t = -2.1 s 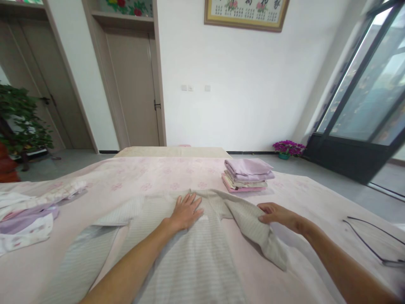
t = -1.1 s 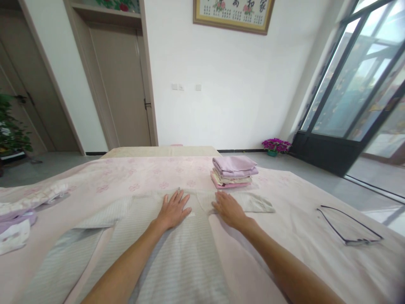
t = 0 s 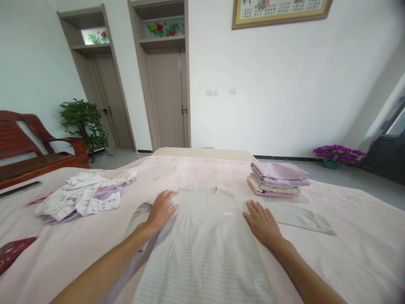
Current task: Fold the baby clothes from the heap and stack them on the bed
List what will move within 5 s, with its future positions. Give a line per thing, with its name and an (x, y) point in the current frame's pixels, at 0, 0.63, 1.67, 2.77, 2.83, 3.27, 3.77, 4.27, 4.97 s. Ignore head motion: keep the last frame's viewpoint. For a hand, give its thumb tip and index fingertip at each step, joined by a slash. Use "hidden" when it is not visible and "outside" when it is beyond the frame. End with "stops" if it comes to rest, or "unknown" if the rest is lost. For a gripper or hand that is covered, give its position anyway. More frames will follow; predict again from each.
left hand: (173, 205)/(177, 193) (117, 211)/(132, 202) (123, 196)/(121, 196) (183, 204)/(182, 193) (178, 203)/(177, 193) unknown
right hand: (247, 217)/(246, 205) (247, 215)/(245, 205) (245, 212)/(246, 203) (246, 214)/(246, 203) (247, 214)/(246, 204) (247, 215)/(247, 203) (275, 211)/(282, 206) (241, 213)/(239, 202) (239, 210)/(240, 201)

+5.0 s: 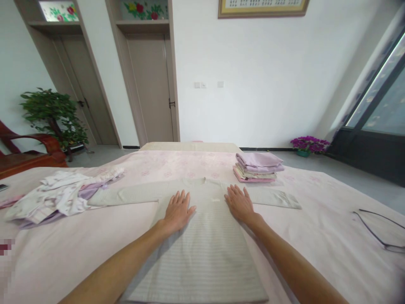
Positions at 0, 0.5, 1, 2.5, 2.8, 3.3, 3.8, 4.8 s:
left hand: (195, 207)/(189, 194) (181, 220)/(180, 205) (181, 269)/(184, 236) (153, 264)/(160, 259) outside outside (147, 303)/outside outside/(188, 267)
right hand: (225, 196)/(226, 188) (209, 216)/(214, 202) (193, 241)/(196, 220) (230, 234)/(225, 227) (240, 303)/outside outside outside outside/(178, 294)

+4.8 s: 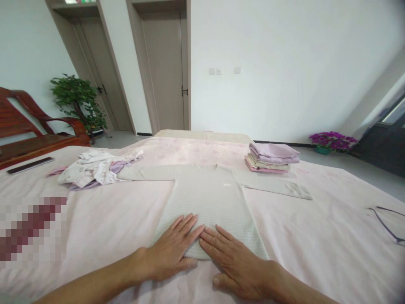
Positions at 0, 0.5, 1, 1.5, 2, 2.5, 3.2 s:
left hand: (195, 264)/(205, 230) (194, 206)/(192, 189) (127, 172)/(128, 168) (123, 174)/(120, 173) (126, 167)/(126, 166) (180, 174)/(175, 170) (160, 228)/(157, 228)
right hand: (215, 287)/(199, 245) (203, 194)/(201, 182) (205, 197)/(203, 185) (206, 196)/(204, 186) (206, 196)/(204, 186) (193, 174)/(190, 173) (213, 150)/(215, 149)

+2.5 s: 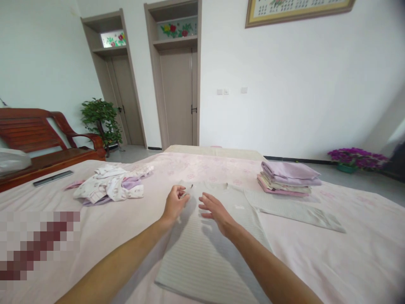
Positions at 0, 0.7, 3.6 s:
light grey striped long-sleeve baby shirt: (215, 226) (219, 231) (232, 230)
left hand: (190, 195)/(185, 189) (168, 257)/(165, 257) unknown
right hand: (204, 195)/(200, 194) (224, 170)/(226, 169) (230, 256)/(220, 250)

